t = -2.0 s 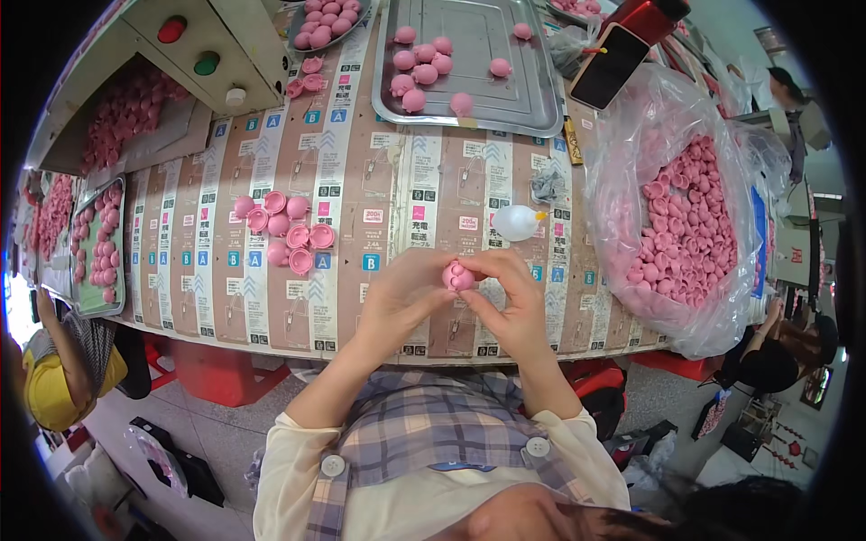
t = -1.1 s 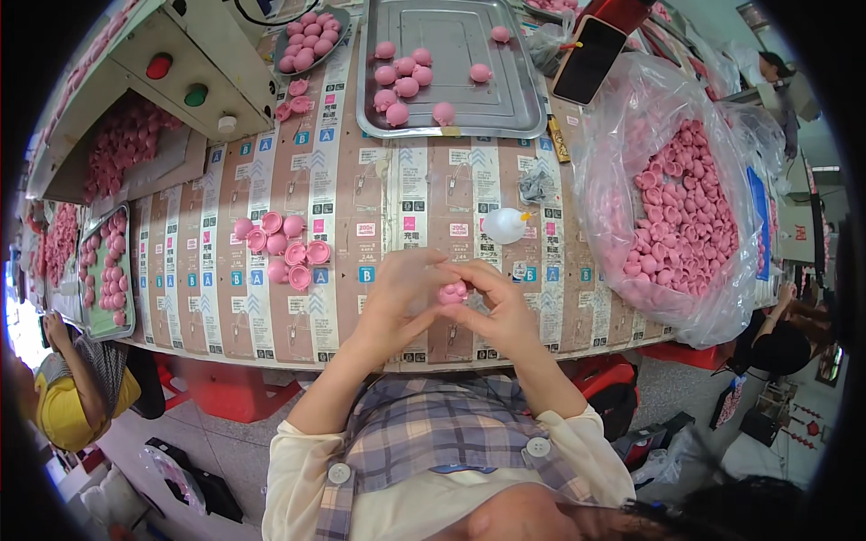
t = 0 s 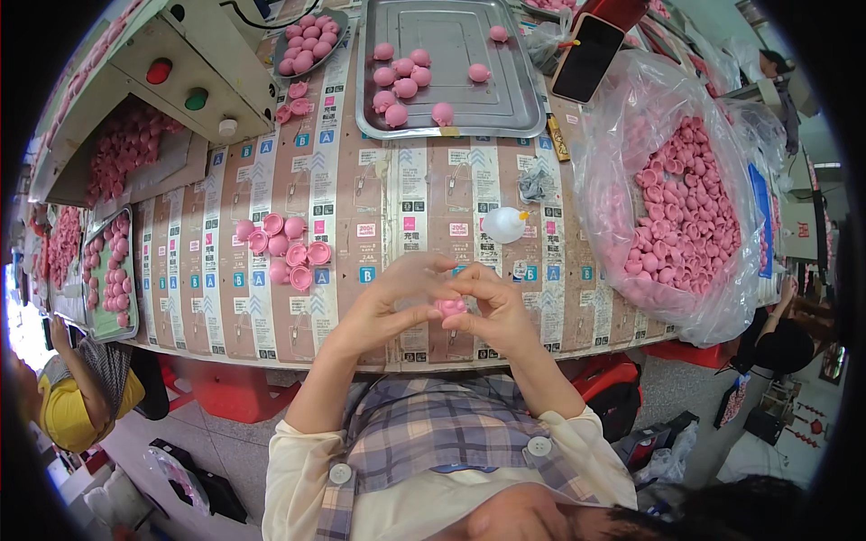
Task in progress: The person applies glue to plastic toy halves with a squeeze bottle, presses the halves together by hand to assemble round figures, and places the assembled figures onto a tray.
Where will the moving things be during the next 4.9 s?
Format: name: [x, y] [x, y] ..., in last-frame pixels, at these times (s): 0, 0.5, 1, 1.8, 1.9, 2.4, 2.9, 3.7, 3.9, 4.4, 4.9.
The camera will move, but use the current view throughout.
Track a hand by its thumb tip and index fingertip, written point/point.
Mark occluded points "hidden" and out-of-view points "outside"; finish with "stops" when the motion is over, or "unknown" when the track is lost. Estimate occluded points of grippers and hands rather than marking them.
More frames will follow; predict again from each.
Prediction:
white squeeze glue bottle: [505, 225] [505, 225] [505, 225] [505, 225] [504, 224] [528, 232] [513, 247] [510, 290] [498, 292] [503, 288] [506, 288]
round pink toy figure: [451, 307] [450, 293] [451, 275] [416, 115] stops
pink plastic toy half: [295, 227] [295, 227] [295, 227] [295, 227] [295, 227] [303, 221] [304, 219] [433, 273] [432, 273] [429, 271] [425, 267]
left hand: [443, 318]/[449, 296] [450, 313]/[448, 267] [449, 290]/[439, 253] [286, 229]/[284, 212] [296, 238]/[297, 219] [312, 226]/[309, 211] [308, 225]/[307, 203] [417, 263]/[445, 249] [417, 263]/[445, 249] [419, 266]/[441, 248] [420, 267]/[438, 245]
right hand: [446, 322]/[442, 285] [452, 307]/[441, 273] [471, 276]/[445, 249] [538, 227]/[551, 200] [514, 231]/[528, 195] [515, 234]/[523, 206] [498, 256]/[508, 227] [512, 319]/[549, 268] [477, 318]/[522, 272] [481, 314]/[526, 266] [485, 312]/[532, 267]

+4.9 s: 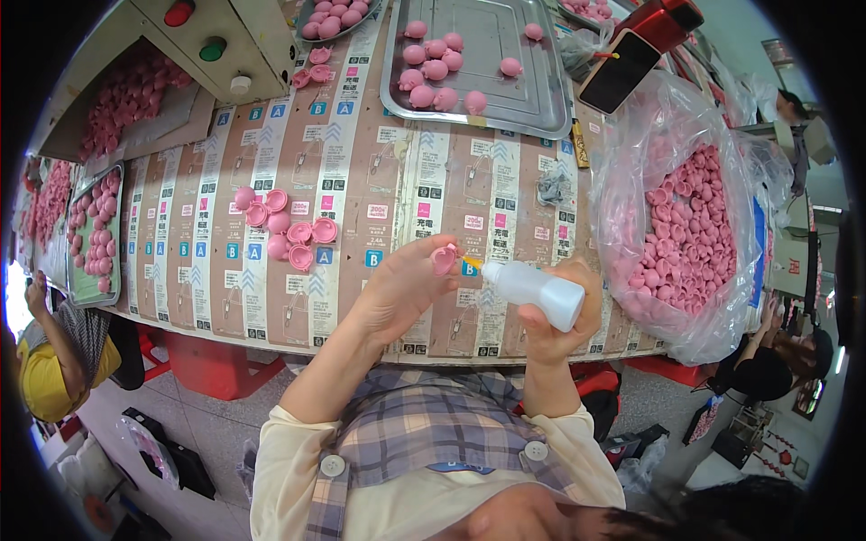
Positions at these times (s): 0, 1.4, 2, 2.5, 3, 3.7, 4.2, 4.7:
white squeeze glue bottle: [533, 291] [530, 224] stops
pink plastic toy half: [444, 258] [440, 252] [468, 313] [464, 255] [452, 249] [431, 243] [422, 240] [434, 254]
pink plastic toy half: hidden hidden hidden hidden hidden hidden [527, 272] [497, 285]
left hand: [436, 257]/[453, 236] [431, 244]/[451, 229] [462, 330]/[490, 293] [447, 242]/[472, 234] [432, 246]/[459, 225] [408, 243]/[434, 216] [397, 240]/[428, 209] [413, 258]/[425, 224]
right hand: [502, 311]/[553, 271] [521, 232]/[535, 206] [550, 246]/[579, 212] [627, 252]/[651, 229] [671, 241]/[672, 232] [640, 248]/[643, 241] [540, 273]/[534, 257] [507, 297]/[518, 268]

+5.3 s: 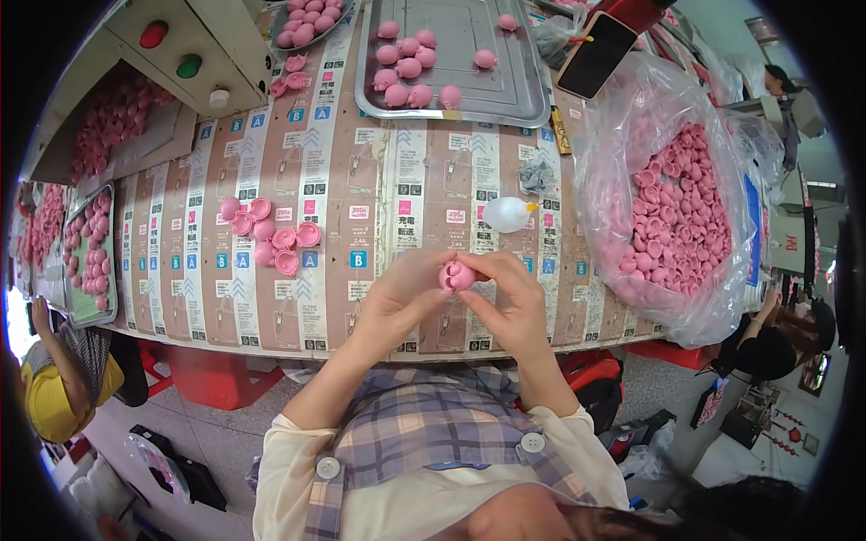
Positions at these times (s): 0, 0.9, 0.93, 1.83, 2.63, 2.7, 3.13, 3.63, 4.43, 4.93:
pink plastic toy half: [449, 276] [454, 278] [454, 278] [451, 286] [453, 274] [453, 274] [455, 279] [455, 279] [446, 99] [453, 95]
pink plastic toy half: [461, 276] [465, 278] [465, 278] [459, 286] [458, 274] [457, 274] [460, 279] [459, 279] [449, 98] [455, 95]
left hand: [443, 293]/[448, 252] [450, 294]/[453, 254] [450, 295]/[452, 255] [457, 305]/[463, 267] [461, 299]/[452, 260] [456, 295]/[447, 255] [454, 295]/[458, 257] [455, 293]/[459, 257] [445, 105]/[436, 82] [235, 203]/[232, 193]
right hand: [463, 293]/[466, 257] [466, 294]/[469, 260] [466, 295]/[469, 261] [459, 295]/[450, 262] [472, 273]/[442, 252] [476, 267]/[440, 248] [477, 270]/[443, 256] [466, 279]/[444, 257] [497, 268]/[477, 252] [534, 217]/[549, 189]

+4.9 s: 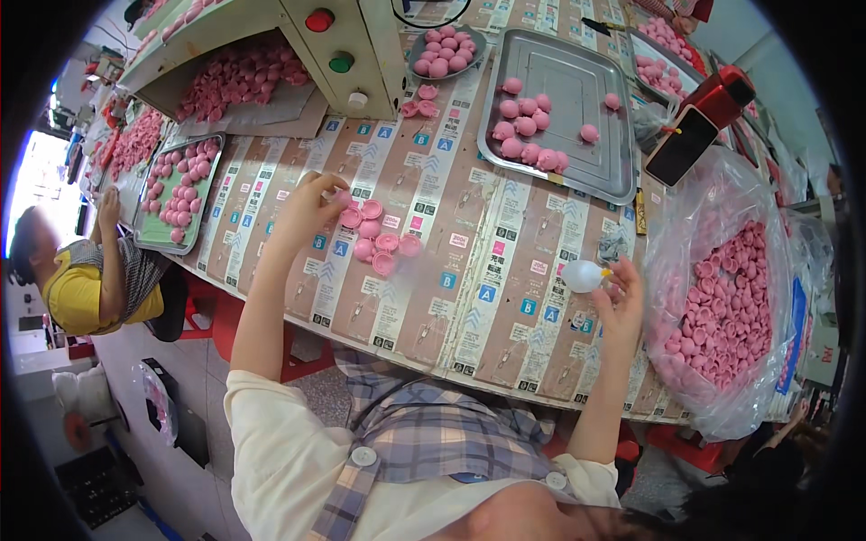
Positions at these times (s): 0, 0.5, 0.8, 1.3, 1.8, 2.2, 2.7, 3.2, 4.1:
white squeeze glue bottle: [583, 276] [597, 288] [542, 318] [532, 328] [597, 335] [575, 338] [562, 330] [569, 325] [572, 327]
pink plastic toy half: [341, 199] [367, 203] [493, 275] [510, 301] [505, 297] [507, 300] [506, 301] [505, 300] [502, 293]
left hand: [343, 198]/[341, 188] [362, 204]/[371, 188] [486, 284]/[494, 255] [495, 291]/[513, 286] [488, 289]/[508, 273] [491, 288]/[515, 283] [491, 287]/[517, 285] [491, 288]/[513, 284] [493, 299]/[507, 281]
right hand: [601, 285]/[620, 262] [583, 291]/[593, 270] [538, 331]/[531, 295] [518, 342]/[522, 309] [582, 357]/[610, 320] [554, 373]/[596, 326] [535, 357]/[582, 318] [543, 348]/[587, 315] [544, 352]/[591, 317]

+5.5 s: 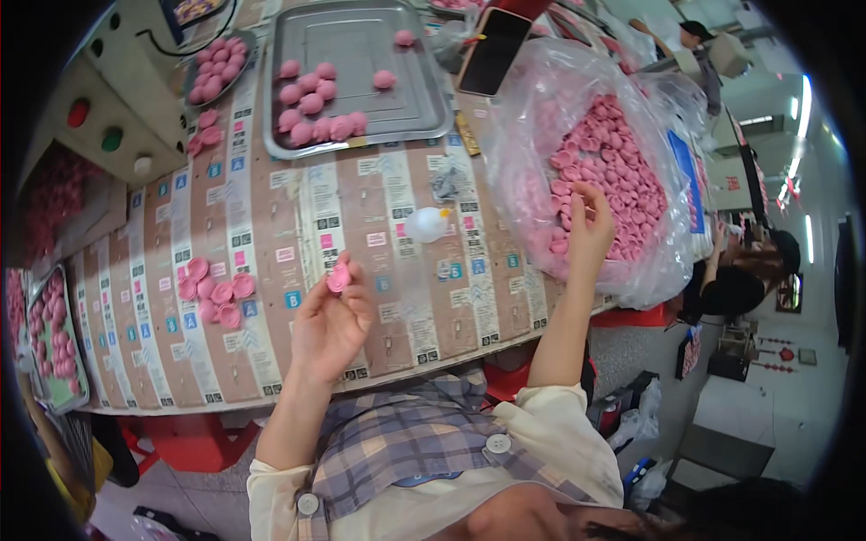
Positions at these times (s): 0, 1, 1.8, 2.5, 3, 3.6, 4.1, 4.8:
pink plastic toy half: [338, 277] [325, 276] [324, 282] [373, 299] [376, 304] [381, 303] stops
pink plastic toy half: hidden [467, 266] [419, 296] [386, 295] [386, 300] [389, 300] stops
left hand: [325, 276]/[344, 253] [301, 278]/[326, 249] [292, 286]/[316, 257] [377, 315]/[369, 278] [383, 320]/[368, 286] [386, 320]/[371, 285] [386, 322]/[373, 287] [381, 322]/[380, 293]
right hand: [569, 201]/[572, 185] [486, 260]/[487, 247] [423, 301]/[423, 274] [386, 309]/[387, 278] [390, 311]/[385, 284] [392, 312]/[386, 281] [388, 320]/[371, 276] [383, 317]/[375, 291]

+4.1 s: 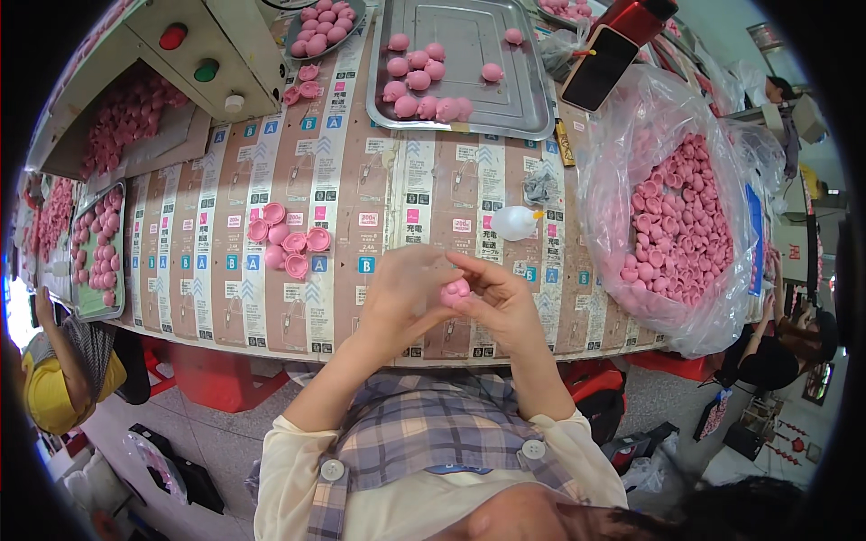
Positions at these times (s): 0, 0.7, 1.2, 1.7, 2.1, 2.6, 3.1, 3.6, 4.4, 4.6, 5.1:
white squeeze glue bottle: [514, 223] [514, 223] [514, 223] [514, 223] [514, 223] [518, 220] [453, 275] [512, 280] [502, 294] [497, 292] [507, 288]
pink plastic toy half: [452, 289] [454, 294] [451, 287] [421, 129] [432, 77] hidden hidden hidden hidden hidden hidden
pink plastic toy half: [460, 288] [461, 293] [455, 286] [424, 129] [434, 76] hidden hidden hidden hidden hidden hidden
pink plastic toy half: [273, 214] [273, 214] [273, 214] [273, 214] [273, 214] [284, 220] [421, 262] [416, 262] [426, 275] stops
left hand: [452, 307]/[449, 270] [448, 306]/[455, 278] [449, 303]/[449, 267] [431, 139]/[424, 123] [430, 89]/[418, 74] [286, 207]/[278, 203] [432, 240]/[438, 242] [406, 259]/[425, 235] [412, 269]/[443, 253] [412, 268]/[441, 253] [409, 269]/[435, 251]
right hand: [456, 305]/[449, 259] [451, 302]/[449, 275] [469, 293]/[441, 265] [496, 277]/[477, 250] [509, 269]/[500, 255] [503, 234]/[519, 201] [439, 295]/[441, 251] [505, 308]/[504, 254] [478, 317]/[523, 269] [474, 317]/[520, 268] [483, 311]/[528, 267]

